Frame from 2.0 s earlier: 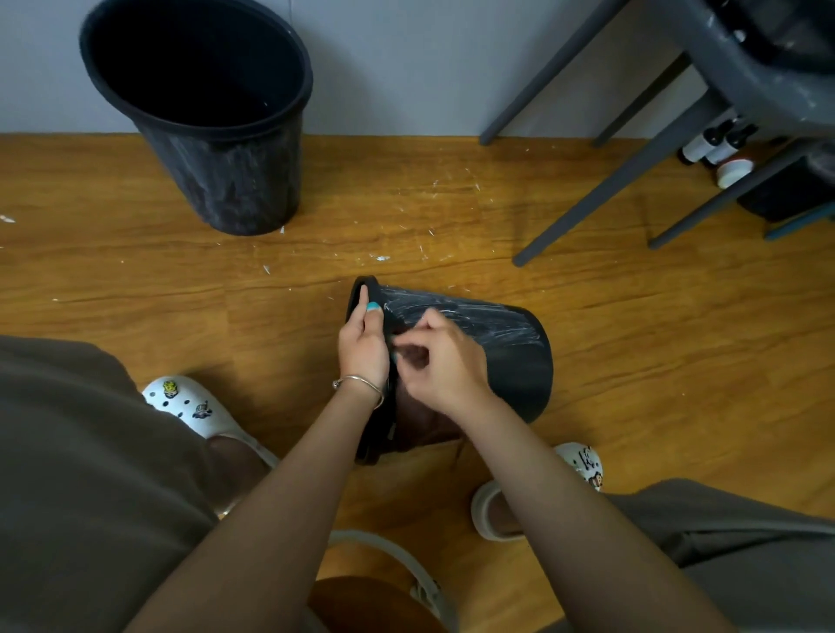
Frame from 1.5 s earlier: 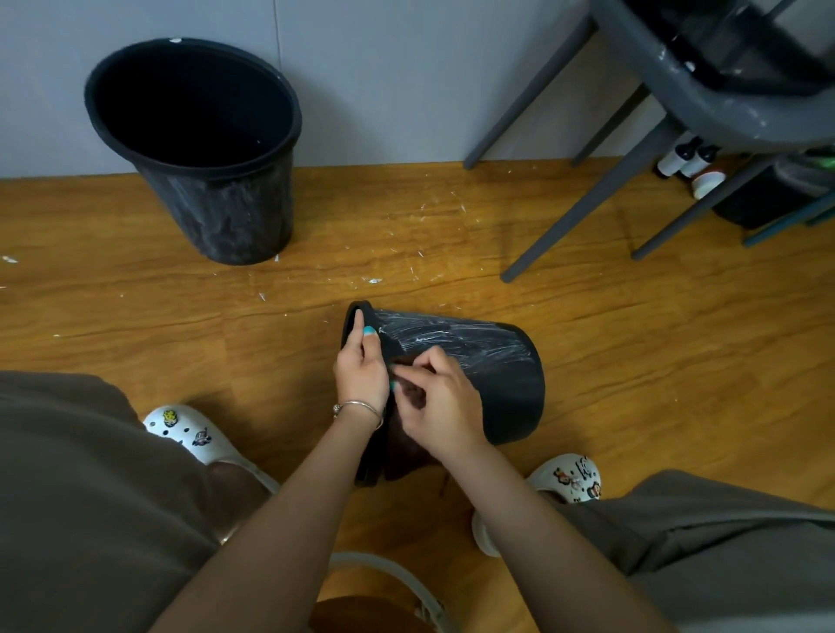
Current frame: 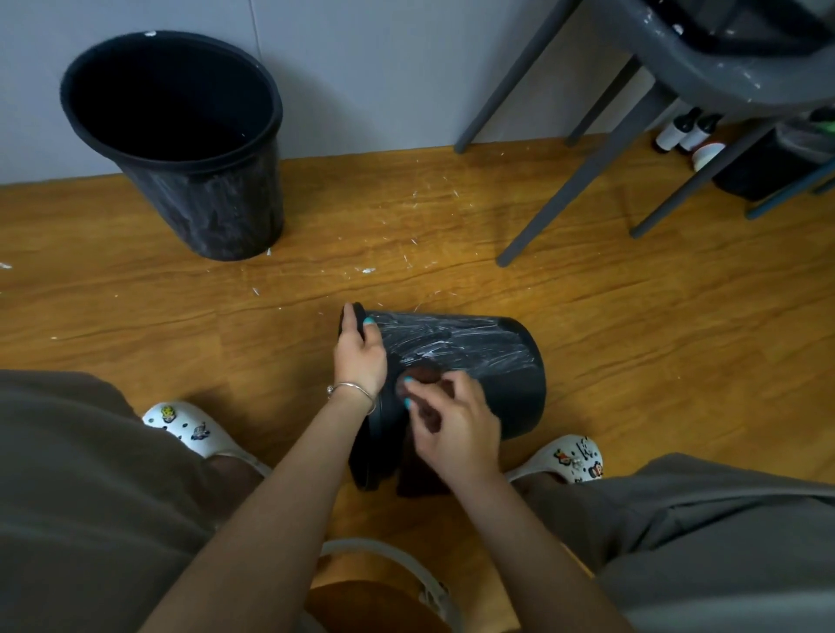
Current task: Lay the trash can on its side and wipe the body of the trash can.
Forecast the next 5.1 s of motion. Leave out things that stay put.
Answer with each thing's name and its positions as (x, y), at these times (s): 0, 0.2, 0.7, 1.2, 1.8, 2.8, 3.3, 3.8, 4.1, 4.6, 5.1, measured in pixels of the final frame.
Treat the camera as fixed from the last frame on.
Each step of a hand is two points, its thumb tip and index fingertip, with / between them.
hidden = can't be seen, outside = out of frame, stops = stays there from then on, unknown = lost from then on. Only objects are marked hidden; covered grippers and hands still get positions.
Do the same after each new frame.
brown cloth: (421, 424) (446, 407) (447, 414) (494, 402) (458, 412) (520, 406) (517, 406) (499, 409) (527, 407) (500, 408) (502, 411)
left hand: (368, 324)/(345, 304) (369, 317)/(345, 299) (368, 320)/(345, 302) (375, 324)/(352, 304) (375, 321)/(351, 302) (385, 327)/(360, 305) (384, 326)/(359, 304) (384, 331)/(359, 308) stops
right hand: (413, 411)/(411, 387) (442, 387)/(446, 367) (443, 396)/(442, 371) (496, 375)/(498, 358) (449, 400)/(452, 381) (523, 368)/(524, 360) (525, 361)/(525, 353) (499, 377)/(500, 367) (537, 358)/(538, 355) (512, 368)/(513, 361) (515, 372)/(517, 365)

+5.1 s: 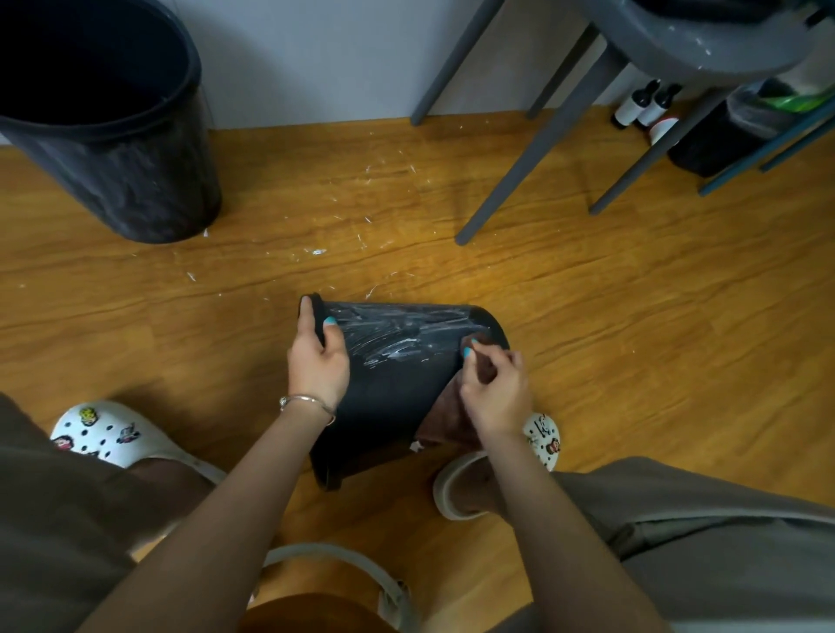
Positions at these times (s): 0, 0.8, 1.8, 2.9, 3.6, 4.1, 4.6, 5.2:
black plastic trash can: (402, 382) (404, 377) (373, 358) (377, 370) (370, 361) (374, 361) (374, 362) (375, 368)
brown cloth: (455, 395) (505, 389) (474, 345) (485, 347) (455, 328) (466, 334) (460, 335) (462, 345)
left hand: (328, 321)/(300, 294) (322, 318)/(295, 293) (298, 314)/(272, 283) (283, 291)/(268, 292) (274, 282)/(257, 274) (282, 287)/(261, 273) (281, 286)/(264, 273) (284, 295)/(263, 279)
right hand: (468, 355)/(471, 347) (526, 337)/(528, 336) (485, 319)/(508, 296) (468, 357)/(476, 318) (442, 320)/(448, 306) (464, 320)/(465, 311) (457, 317)/(460, 307) (458, 331)/(453, 321)

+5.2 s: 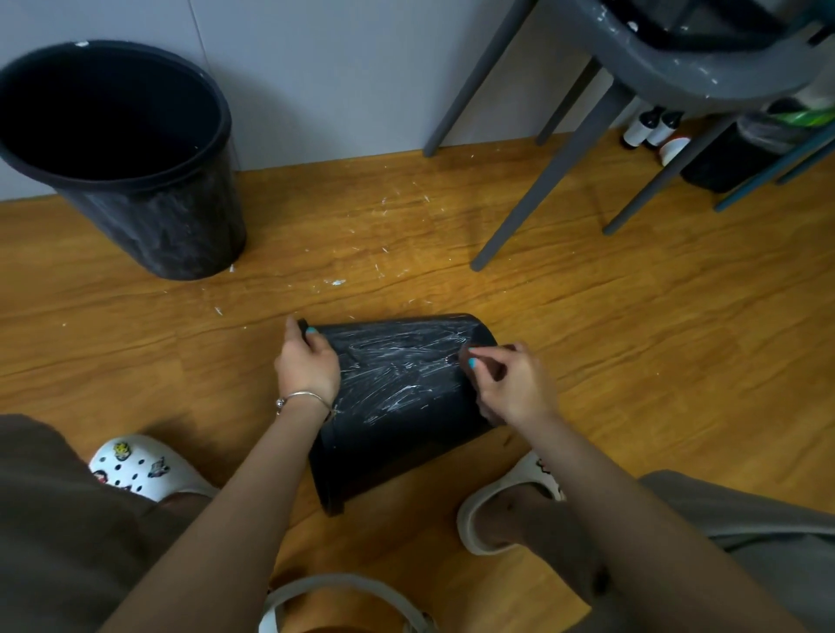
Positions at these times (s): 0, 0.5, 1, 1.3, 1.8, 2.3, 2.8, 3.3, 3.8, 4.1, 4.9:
black plastic trash can: (398, 401) (396, 406) (399, 406) (400, 402) (402, 403) (391, 462) (381, 484) stops
brown cloth: (483, 375) (473, 381) (448, 404) (433, 408) (474, 416) (487, 385) (433, 363) (404, 363) (416, 334) (415, 352) (408, 354)
left hand: (309, 330)/(288, 314) (306, 329)/(293, 318) (307, 329)/(290, 316) (306, 327)/(290, 316) (318, 322)/(298, 313) (302, 350)/(309, 358) (333, 303)/(326, 295) (382, 334)/(392, 333) (373, 337)/(378, 338) (389, 313)/(399, 306) (422, 339)/(392, 305)
right hand: (478, 360)/(473, 350) (466, 362)/(466, 352) (440, 387)/(438, 373) (429, 387)/(433, 373) (474, 389)/(489, 347) (503, 354)/(516, 308) (463, 339)/(468, 302) (431, 316)/(431, 280) (456, 326)/(450, 305) (454, 328)/(451, 310) (435, 345)/(494, 281)

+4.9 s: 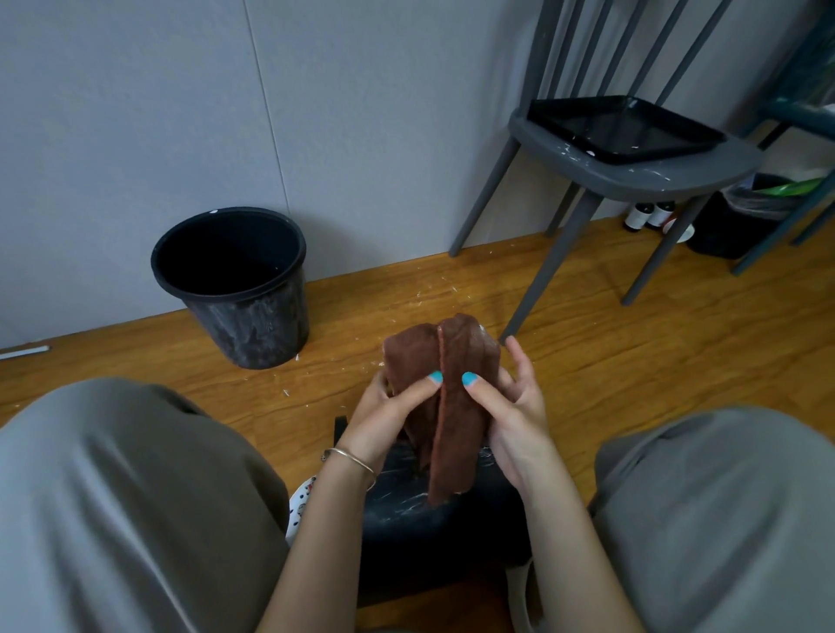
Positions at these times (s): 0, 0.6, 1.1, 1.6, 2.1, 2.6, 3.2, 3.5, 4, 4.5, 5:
black plastic trash can: (429, 509) (429, 509) (429, 509) (429, 509) (429, 509) (426, 505) (433, 430) (433, 430) (434, 429) (434, 432) (437, 435)
brown cloth: (444, 397) (461, 405) (455, 412) (460, 385) (477, 402) (489, 445) (511, 423) (487, 427) (495, 420) (489, 428) (463, 438)
left hand: (450, 374)/(428, 360) (453, 421)/(442, 363) (455, 414)/(429, 394) (466, 393)/(438, 395) (477, 418)/(464, 395) (355, 433)/(350, 408) (371, 377)/(360, 354) (366, 380)/(354, 360) (367, 380)/(354, 359) (372, 385)/(357, 363) (372, 388)/(353, 365)
right hand: (462, 385)/(505, 337) (463, 412)/(487, 347) (442, 426)/(483, 366) (459, 385)/(499, 345) (480, 368)/(500, 357) (482, 414)/(503, 394) (509, 400)/(516, 384) (477, 415)/(483, 401) (481, 404)/(488, 394) (478, 415)/(481, 401) (450, 433)/(451, 418)

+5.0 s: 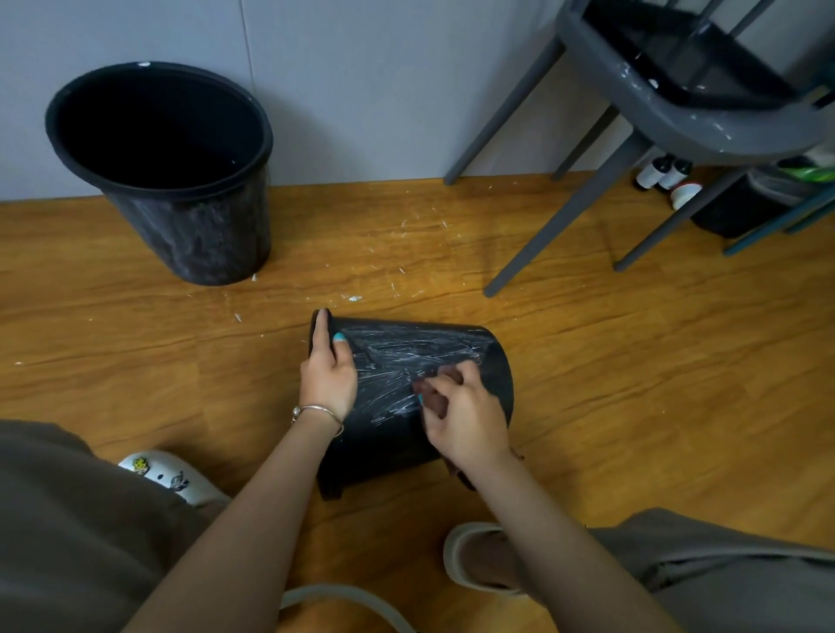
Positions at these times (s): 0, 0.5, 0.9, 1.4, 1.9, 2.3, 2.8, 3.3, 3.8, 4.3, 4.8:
black plastic trash can: (410, 398) (407, 393) (410, 386) (406, 382) (399, 377) (396, 378) (398, 377) (407, 383) (409, 384) (414, 383) (416, 394)
brown cloth: (438, 406) (464, 398) (393, 394) (377, 406) (373, 393) (369, 395) (371, 397) (411, 389) (395, 403) (448, 404) (474, 405)
left hand: (341, 337)/(321, 305) (343, 344)/(323, 310) (340, 333)/(323, 304) (339, 336)/(321, 304) (339, 327)/(320, 297) (340, 324)/(320, 296) (343, 325)/(325, 297) (346, 339)/(330, 311) (344, 335)/(330, 309) (348, 333)/(333, 306) (361, 342)/(333, 310)
right hand: (425, 399)/(428, 381) (461, 371)/(474, 358) (377, 405)/(387, 363) (359, 416)/(359, 395) (356, 406)/(357, 393) (352, 399)/(352, 385) (352, 398)/(353, 385) (397, 379)/(406, 364) (377, 404)/(382, 383) (435, 396)/(440, 378) (471, 378)/(482, 369)

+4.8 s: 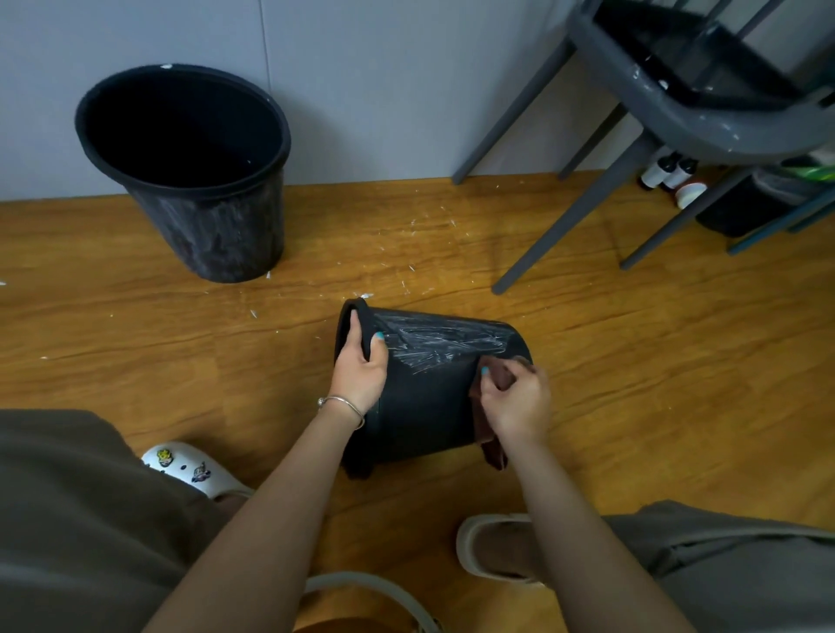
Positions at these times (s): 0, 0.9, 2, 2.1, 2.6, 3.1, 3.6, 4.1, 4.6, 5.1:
brown cloth: (488, 398) (497, 414) (506, 382) (485, 382) (494, 387) (491, 390) (422, 408) (435, 405) (480, 413) (445, 399)
left hand: (379, 336)/(351, 306) (359, 327)/(342, 305) (354, 325)/(345, 304) (351, 325)/(344, 305) (358, 328)/(350, 306) (358, 328)/(350, 305) (354, 326)/(350, 304) (356, 325)/(352, 302) stops
right hand: (485, 372)/(495, 363) (488, 393)/(498, 383) (505, 350)/(511, 351) (478, 361)/(483, 359) (487, 367)/(492, 361) (487, 367)/(495, 366) (408, 404)/(413, 397) (424, 399)/(425, 389) (473, 394)/(480, 384) (429, 403)/(434, 374)

